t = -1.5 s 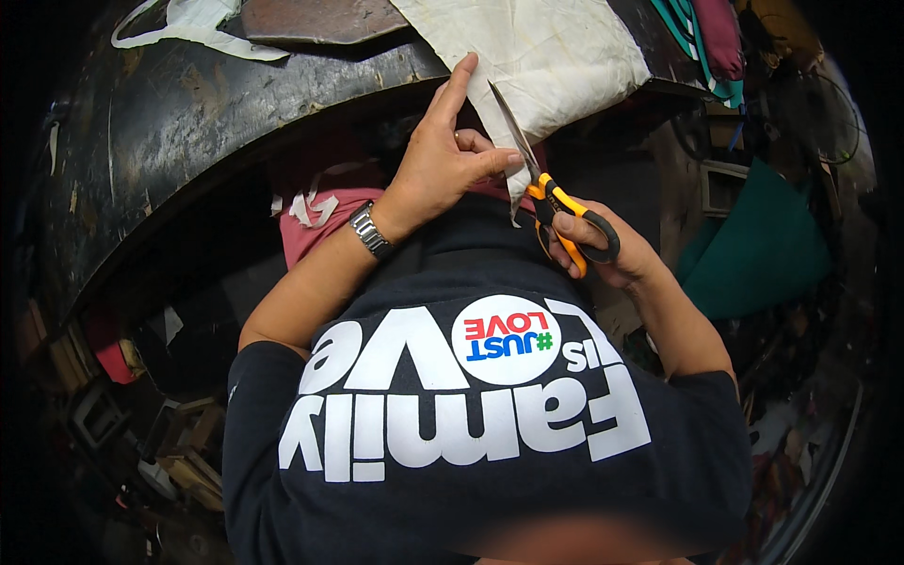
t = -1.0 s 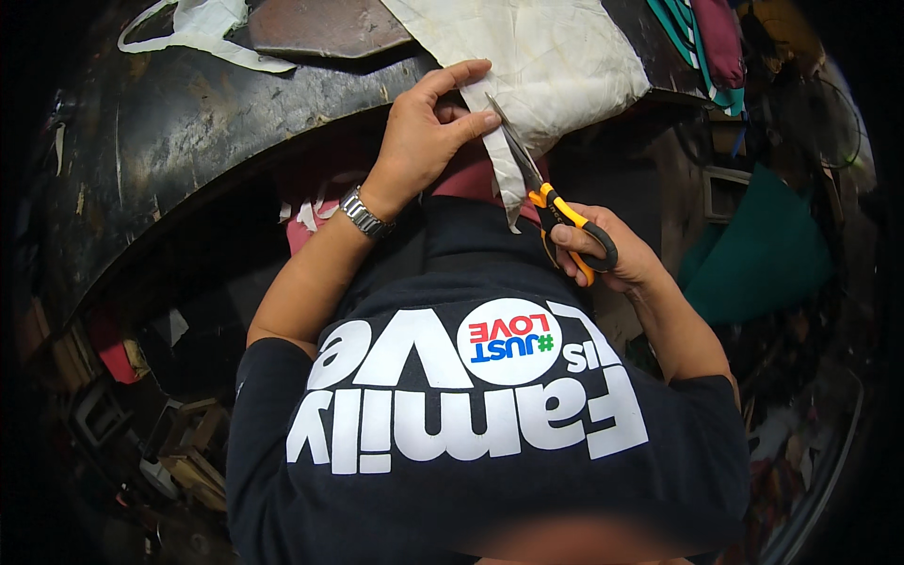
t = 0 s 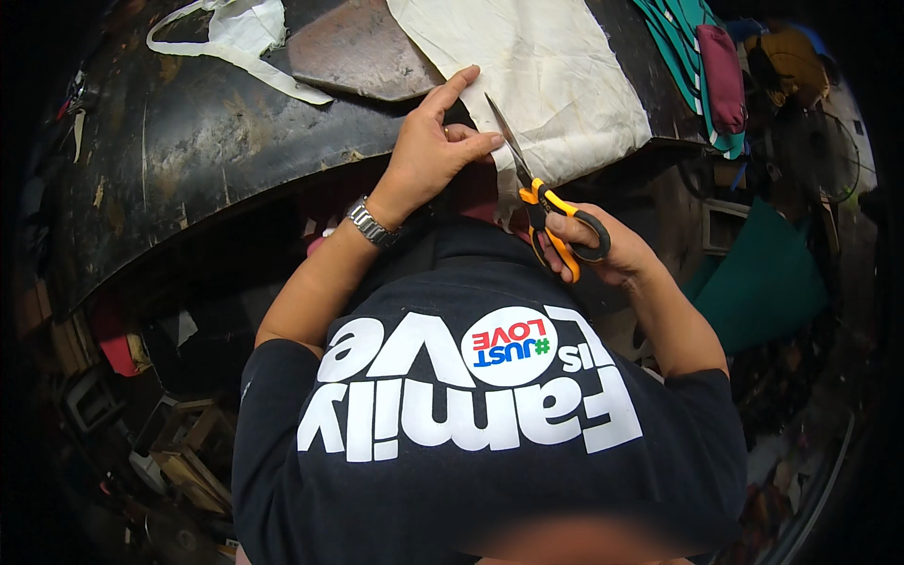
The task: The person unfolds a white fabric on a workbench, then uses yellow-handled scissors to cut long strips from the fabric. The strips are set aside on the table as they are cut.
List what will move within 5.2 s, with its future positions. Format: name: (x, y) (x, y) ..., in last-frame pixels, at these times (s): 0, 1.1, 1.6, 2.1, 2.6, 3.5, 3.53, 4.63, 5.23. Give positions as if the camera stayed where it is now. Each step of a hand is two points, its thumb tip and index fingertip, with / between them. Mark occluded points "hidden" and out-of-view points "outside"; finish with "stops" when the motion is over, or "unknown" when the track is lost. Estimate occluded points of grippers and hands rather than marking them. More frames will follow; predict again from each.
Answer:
yellow-handled scissors: (537, 195) (529, 162) (509, 122) (505, 120) (506, 128) (509, 139) (509, 139) (487, 93) (467, 69)
large white fabric sheet: (540, 71) (530, 51) (520, 44) (516, 42) (519, 46) (519, 50) (520, 50) (506, 30) (507, 26)
long white fabric strip: hidden (507, 176) (488, 137) (481, 111) (482, 116) (481, 120) (481, 120) (462, 95) (455, 87)
left hand: (499, 139)/(477, 77) (488, 121)/(464, 59) (475, 90)/(437, 32) (473, 89)/(434, 25) (476, 94)/(440, 29) (476, 99)/(436, 30) (475, 97)/(438, 31) (435, 38)/(417, 1) (431, 35)/(412, 1)
right hand: (542, 213)/(539, 233) (534, 178)/(535, 205) (519, 135)/(524, 174) (524, 131)/(528, 185) (513, 149)/(518, 183) (512, 159)/(520, 191) (512, 160)/(520, 192) (495, 104)/(502, 146) (476, 72)/(485, 113)

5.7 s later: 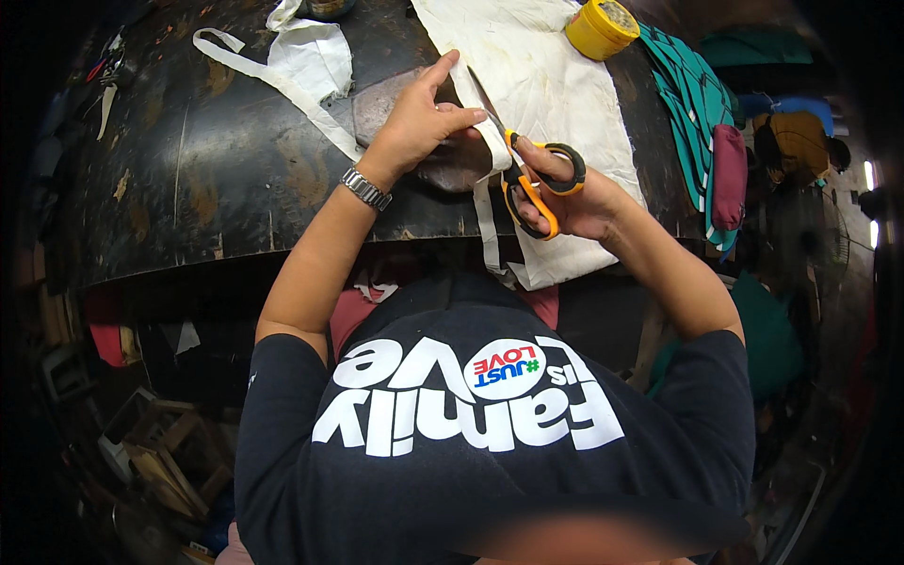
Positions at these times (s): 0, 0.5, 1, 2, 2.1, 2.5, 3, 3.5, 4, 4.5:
yellow-handled scissors: (511, 153) (508, 129) (500, 112) (486, 71) (482, 64) (476, 60) (463, 45) (456, 36) (455, 34) (447, 23)
left hand: (482, 116)/(456, 60) (466, 81)/(454, 43) (466, 85)/(449, 45) (452, 39)/(440, 13) (454, 38)/(440, 7) (451, 34)/(436, 9) (445, 25)/outside (443, 30)/outside (427, 5)/outside (428, 11)/outside
right hand: (520, 140)/(519, 184) (515, 128)/(519, 168) (499, 112)/(508, 145) (486, 65)/(502, 105) (483, 52)/(499, 97) (472, 57)/(488, 91) (462, 33)/(478, 81) (451, 19)/(472, 64) (444, 34)/(470, 62) (436, 21)/(459, 50)

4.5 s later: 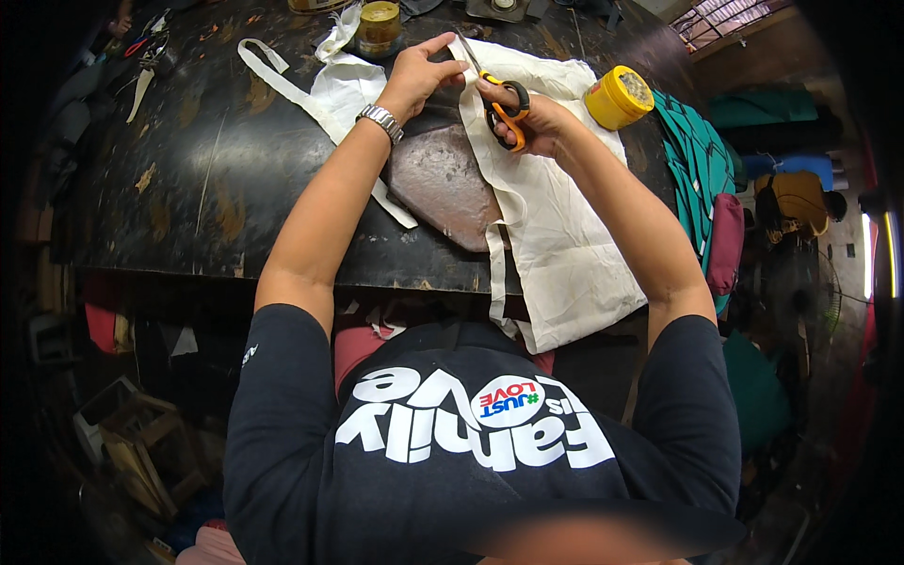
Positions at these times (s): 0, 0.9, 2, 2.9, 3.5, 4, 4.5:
yellow-handled scissors: (486, 85) (527, 222) (586, 319) (577, 416) (568, 433) (566, 423) (566, 442)
large white fabric sheet: (551, 179) (556, 184) (556, 184) (570, 253) (568, 282) (566, 272) (573, 300)
long white fabric strip: (506, 215) (302, 172) (288, 175) (311, 234) stops
left hand: (467, 66)/(455, 39) (214, 13)/(200, 6) (304, 47)/(301, 21) (528, 339)/(523, 327) (536, 358)/(532, 334) (532, 378)/(537, 352) (541, 392)/(555, 357)
right hand: (478, 82)/(493, 112) (528, 253)/(525, 260) (596, 360)/(565, 350) (586, 443)/(567, 432) (576, 457)/(563, 448) (568, 446)/(560, 441) (574, 468)/(557, 458)

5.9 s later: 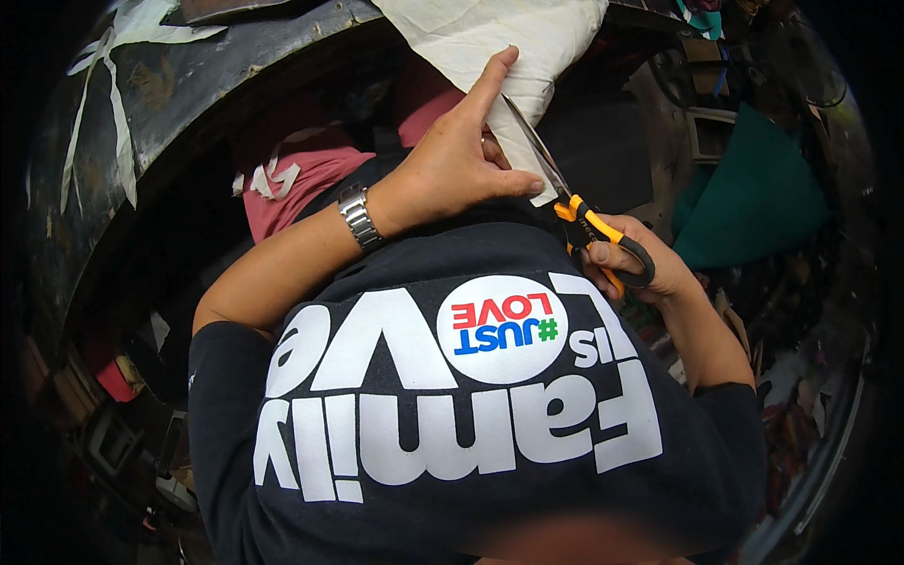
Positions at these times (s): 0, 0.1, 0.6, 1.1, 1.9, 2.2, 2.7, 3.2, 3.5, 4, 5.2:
yellow-handled scissors: (571, 208) (571, 209) (561, 189) (558, 178) (546, 158) (544, 143) (514, 107) (525, 113) (507, 85) (508, 81) (449, 14)
large white fabric sheet: (501, 20) (502, 21) (502, 13) (498, 7) (499, 1) outside outside outside outside outside outside
long white fabric strip: hidden hidden hidden hidden (506, 133) (499, 124) (484, 115) (484, 108) (475, 86) (466, 76) (426, 32)
left hand: (528, 187)/(512, 58) (529, 191)/(518, 65) (515, 135)/(475, 38) (506, 130)/(475, 48) (487, 104)/(464, 39) (469, 75)/(445, 15) (471, 85)/(419, 1) (454, 58)/outside (446, 39)/outside (429, 29)/outside outside
right hand: (582, 245)/(575, 250) (580, 247)/(576, 253) (576, 222)/(572, 234) (568, 211)/(570, 228) (556, 188)/(562, 209) (563, 162)/(570, 204) (534, 120)/(540, 170) (537, 141)/(544, 167) (524, 108)/(532, 144) (517, 106)/(531, 140) (450, 22)/(481, 76)

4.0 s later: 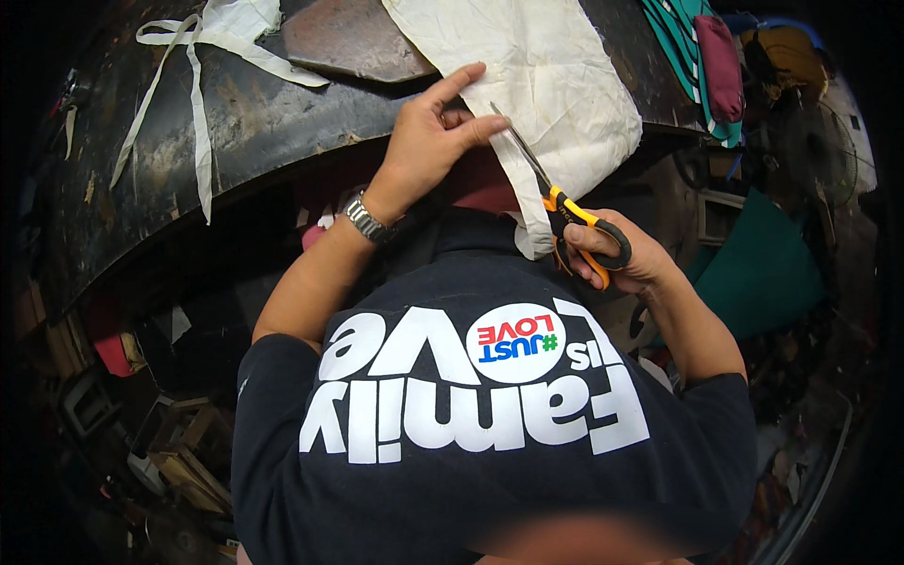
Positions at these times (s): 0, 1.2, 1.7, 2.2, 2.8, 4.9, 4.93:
yellow-handled scissors: (555, 201) (523, 136) (510, 107) (497, 102) (471, 69) outside outside
large white fabric sheet: (544, 71) (524, 39) (524, 34) (521, 34) (512, 29) (493, 1) (491, 1)
long white fabric strip: (523, 184) (500, 140) (491, 123) (481, 120) (476, 113) (408, 70) (407, 68)
left hand: (503, 140)/(472, 68) (478, 100)/(438, 32) (464, 66)/(429, 9) (447, 57)/(424, 13) (436, 46)/(401, 0) outside outside
right hand: (560, 227)/(562, 247) (526, 150)/(535, 191) (514, 123)/(525, 165) (498, 116)/(496, 152) (474, 78)/(485, 119) outside/(430, 23) outside/(426, 23)

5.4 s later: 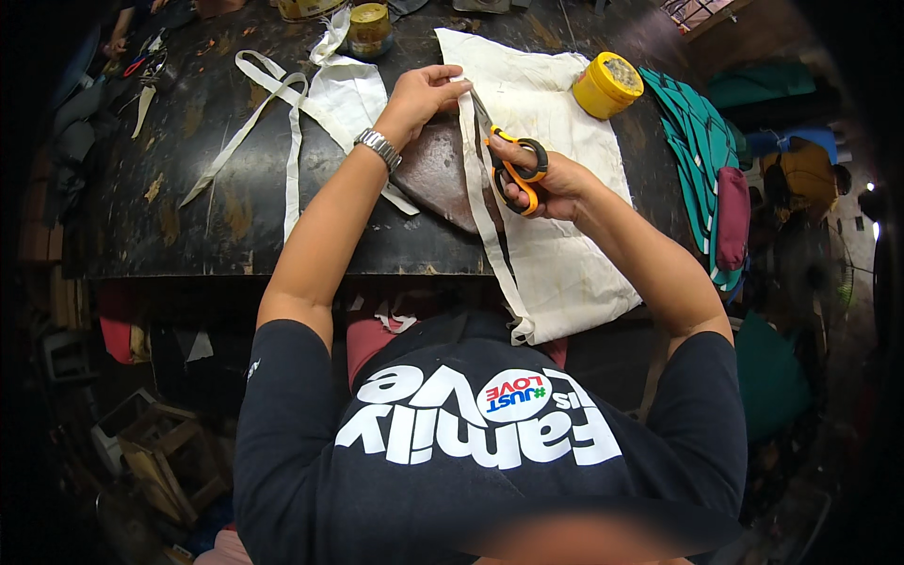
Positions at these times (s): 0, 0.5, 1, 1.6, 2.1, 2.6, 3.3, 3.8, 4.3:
yellow-handled scissors: (499, 141) (486, 120) (485, 111) (481, 104) (475, 97) (470, 90) (466, 97) (466, 98) (466, 189)
large white fabric sheet: (554, 153) (554, 160) (553, 175) (546, 174) (539, 174) (537, 173) (536, 183) stops
long white fabric strip: (477, 198) (477, 195) (476, 194) (475, 195) (470, 196) (424, 220) (389, 231) (381, 239) (389, 275)
left hand: (471, 92)/(462, 70) (471, 95)/(457, 57) (462, 75)/(450, 47) (459, 80)/(446, 45) (459, 80)/(443, 47) (454, 67)/(444, 45) (443, 87)/(437, 57) (440, 101)/(437, 67) (359, 173)/(379, 127)
right hand: (493, 137)/(501, 166) (483, 110)/(492, 149) (483, 91)/(495, 135) (475, 91)/(490, 128) (467, 89)/(478, 117) (466, 84)/(473, 113) (469, 94)/(472, 119) (475, 104)/(473, 133) (484, 225)/(486, 223)

